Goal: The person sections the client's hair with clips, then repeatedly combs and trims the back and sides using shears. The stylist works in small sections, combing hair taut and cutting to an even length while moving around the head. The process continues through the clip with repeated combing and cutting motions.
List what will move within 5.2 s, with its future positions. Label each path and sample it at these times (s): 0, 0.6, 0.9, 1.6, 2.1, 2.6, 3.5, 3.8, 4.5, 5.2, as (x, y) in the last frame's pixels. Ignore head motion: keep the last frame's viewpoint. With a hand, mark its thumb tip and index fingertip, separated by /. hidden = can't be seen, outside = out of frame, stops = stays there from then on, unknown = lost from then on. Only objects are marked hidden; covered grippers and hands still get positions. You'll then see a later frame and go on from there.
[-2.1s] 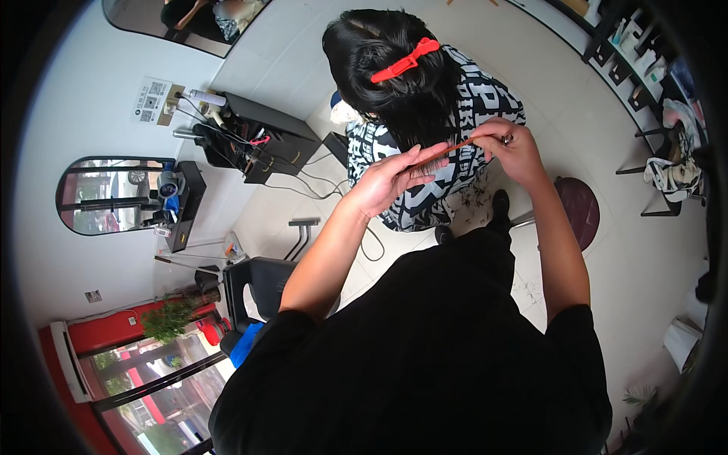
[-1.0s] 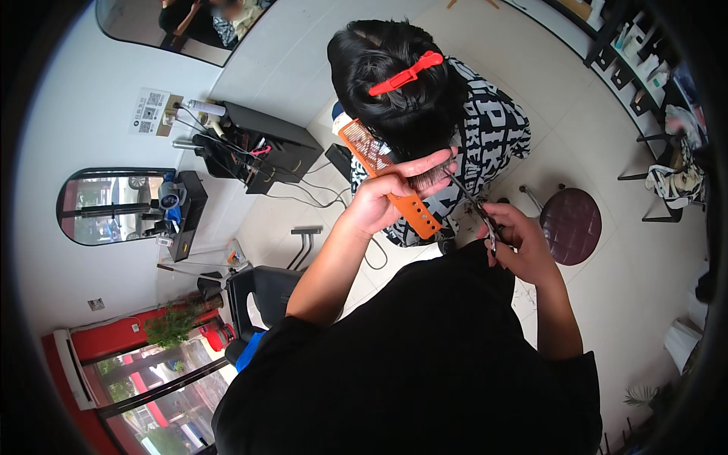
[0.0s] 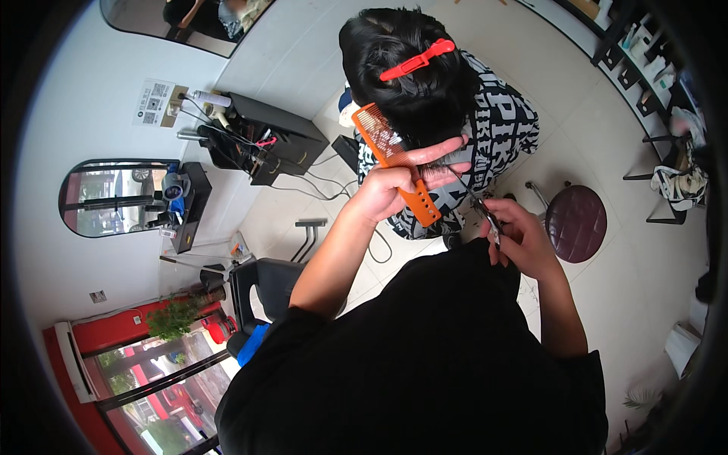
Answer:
orange comb: (396, 165) (394, 162) (393, 160) (386, 159) (457, 243) (466, 138) (494, 114) (474, 108) (393, 101) (372, 97)
hair-cutting shears: (482, 207) (469, 208) (463, 206) (454, 208) (547, 249) (541, 184) hidden hidden (449, 57) (631, 165)
red hair clip: (419, 61) (419, 61) (419, 61) (419, 61) (419, 61) (419, 61) (419, 61) (419, 61) (416, 69) (610, 179)
left hand: (407, 188)/(458, 143) (407, 188)/(457, 138) (407, 189)/(455, 135) (396, 189)/(447, 127) (454, 263)/(506, 245) (431, 144)/(433, 136) (485, 203)/(487, 187) (496, 193)/(498, 180) (423, 92)/(404, 101) (422, 99)/(405, 105)
right hand: (492, 236)/(481, 203) (482, 236)/(472, 205) (478, 238)/(467, 206) (474, 242)/(460, 211) (519, 260)/(531, 256) (514, 155)/(507, 144) (502, 89)/(490, 102) (483, 76)/(471, 92) (445, 60)/(447, 53) (623, 173)/(623, 186)

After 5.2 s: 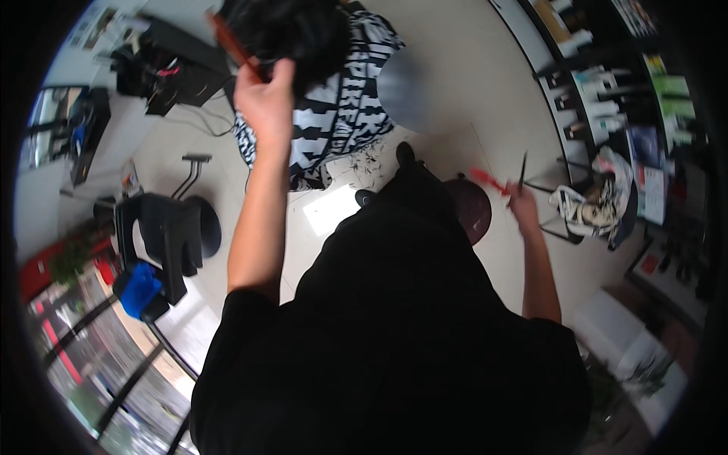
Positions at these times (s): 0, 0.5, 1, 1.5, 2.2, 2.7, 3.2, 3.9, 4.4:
orange comb: (237, 50) (242, 122) (307, 163) (308, 122) (322, 89) (309, 60) (308, 66) (286, 22) (315, 30)
hair-cutting shears: (521, 176) (454, 185) (375, 169) (370, 114) (375, 105) (361, 80) (390, 27) outside (378, 10)
red hair clip: (490, 181) (429, 194) hidden hidden hidden hidden hidden (472, 116) (472, 116)
left hand: (285, 58)/(269, 61) (281, 108)/(284, 115) (317, 159)/(348, 136) (267, 137)/(284, 115) (290, 151)/(290, 140) (299, 196)/(301, 187) (298, 206)/(301, 197) (349, 231)/(346, 224) (356, 237)/(353, 231)
right hand: (508, 180)/(505, 192) (445, 191)/(451, 200) (346, 182)/(354, 194) (357, 114)/(334, 104) (385, 89)/(342, 87) (359, 69)/(324, 59) (369, 36)/(334, 40) (349, 5)/(322, 5) (362, 12)/(341, 12)

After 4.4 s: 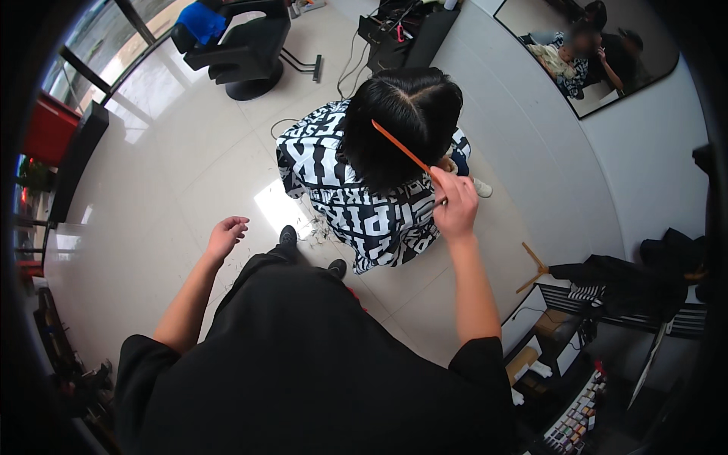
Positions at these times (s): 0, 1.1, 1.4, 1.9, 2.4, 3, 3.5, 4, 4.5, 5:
orange comb: (408, 154) (403, 121) (339, 190) (366, 166) (370, 163) (402, 151) (316, 230) (367, 185) (334, 225) (403, 173)
hair-cutting shears: (439, 202) (409, 189) (335, 227) (344, 205) (349, 203) (405, 201) (330, 258) (381, 243) (342, 255) (428, 210)
maroon rolling stool: (309, 340) (309, 340) (309, 340) (309, 340) (309, 340) (309, 340) (309, 340) (309, 340) (307, 321) (306, 304)
left hand: (243, 226)/(248, 223) (245, 224)/(250, 222) (258, 206)/(264, 205) (267, 181)/(273, 183) (267, 176)/(273, 179) (292, 139)/(301, 141) (339, 142)/(346, 131) (365, 184)/(360, 184) (287, 238)/(292, 234) (296, 293)/(306, 281)
right hand: (437, 190)/(427, 171) (399, 172)/(397, 151) (357, 228)/(352, 201) (365, 204)/(367, 180) (368, 206)/(370, 176) (416, 195)/(415, 171) (344, 256)/(341, 233) (399, 224)/(402, 201) (363, 237)/(352, 223) (437, 197)/(425, 181)

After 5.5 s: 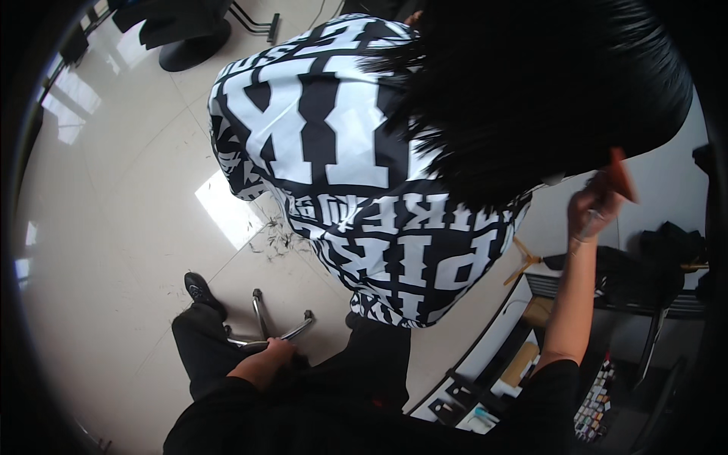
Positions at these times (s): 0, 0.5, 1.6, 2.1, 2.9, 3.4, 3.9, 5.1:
orange comb: (618, 177) (552, 144) (419, 247) (647, 117) (561, 80) (478, 236) (586, 107) (576, 143)
hair-cutting shears: (586, 225) (536, 303) (464, 325) (628, 216) (561, 186) (517, 329) (596, 244) (537, 295)
maroon rolling stool: (284, 355) (302, 306) hidden hidden hidden hidden hidden hidden
left hand: (290, 364)/(295, 351) (303, 321)/(310, 315) (278, 201)/(291, 207) (414, 178)/(445, 186) (358, 46)/(357, 52) (332, 131)/(343, 151) outside/(441, 28) (524, 20)/(502, 71)
right hand: (589, 180)/(594, 167) (572, 246)/(580, 236) (500, 267)/(486, 253) (631, 171)/(645, 147) (565, 145)/(579, 132) (552, 259)/(555, 247) (594, 210)/(600, 182) (584, 228)/(592, 212)

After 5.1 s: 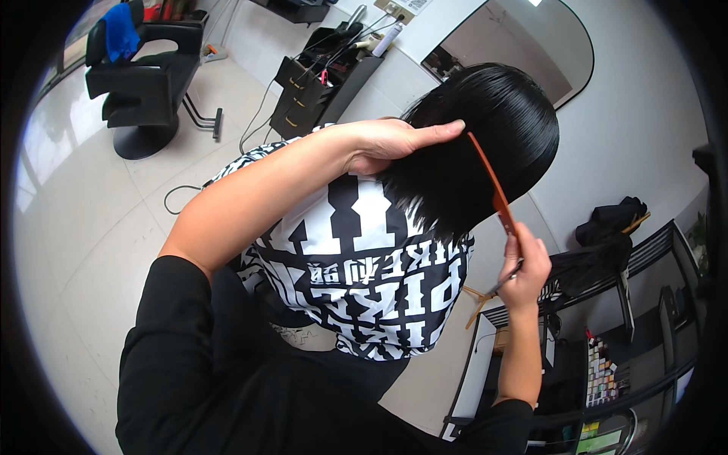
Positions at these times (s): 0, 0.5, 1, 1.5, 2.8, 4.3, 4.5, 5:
orange comb: (495, 188) (472, 211) (449, 220) (414, 281) (456, 226) (471, 225) (445, 237) (543, 273)
hair-cutting shears: (500, 284) (476, 297) (466, 303) (454, 317) (452, 292) (496, 263) (491, 304) (562, 321)
left hand: (460, 130)/(442, 156) (445, 165)/(428, 164) (382, 151)/(369, 136) (420, 172)/(422, 177) (456, 196)/(450, 188) (385, 162)/(395, 185) (454, 144)/(457, 204) (475, 202)/(474, 222)
right hand: (514, 233)/(516, 222) (492, 254)/(489, 239) (480, 262)/(477, 248) (461, 290)/(455, 274) (472, 262)/(478, 246) (488, 248)/(485, 233) (484, 264)/(482, 252) (547, 297)/(528, 288)

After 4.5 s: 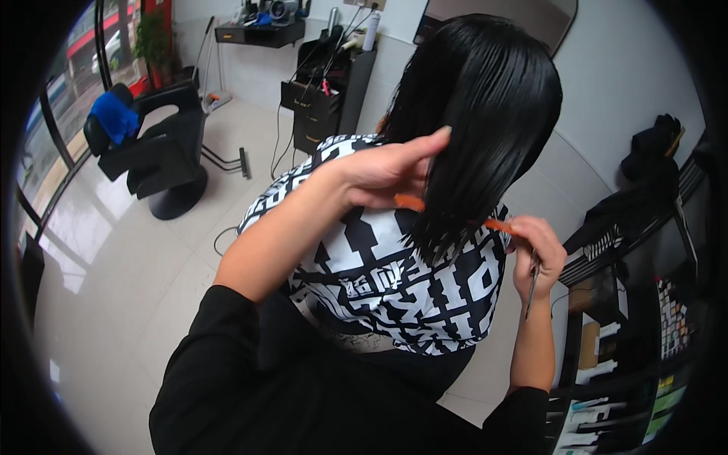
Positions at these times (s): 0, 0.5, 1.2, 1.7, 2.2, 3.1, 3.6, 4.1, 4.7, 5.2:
orange comb: (469, 217) (582, 232) (556, 56) (509, 143) (471, 223) (541, 64) (437, 274) (342, 320) (428, 332) (485, 210)
hair-cutting shears: (532, 279) (612, 284) (611, 131) (566, 212) (532, 270) (623, 161) (491, 327) (455, 402) (438, 413) (547, 368)
red hair clip: hidden hidden hidden hidden hidden hidden hidden (414, 400) (415, 403) (520, 348)
left hand: (437, 121)/(468, 181) (481, 176)/(490, 196) (490, 190)/(494, 203) (481, 199)/(499, 187) (440, 119)/(491, 169) (486, 183)/(488, 194) (425, 328)/(439, 303) (378, 331)/(380, 342) (415, 287)/(434, 277) (471, 177)/(479, 170)
right hand: (518, 236)/(510, 225) (591, 259)/(570, 252) (581, 101)/(570, 87) (545, 177)/(539, 165) (517, 232)/(510, 227) (589, 115)/(581, 91) (490, 282)/(479, 268) (463, 384)/(446, 392) (419, 408)/(416, 415) (530, 348)/(526, 349)

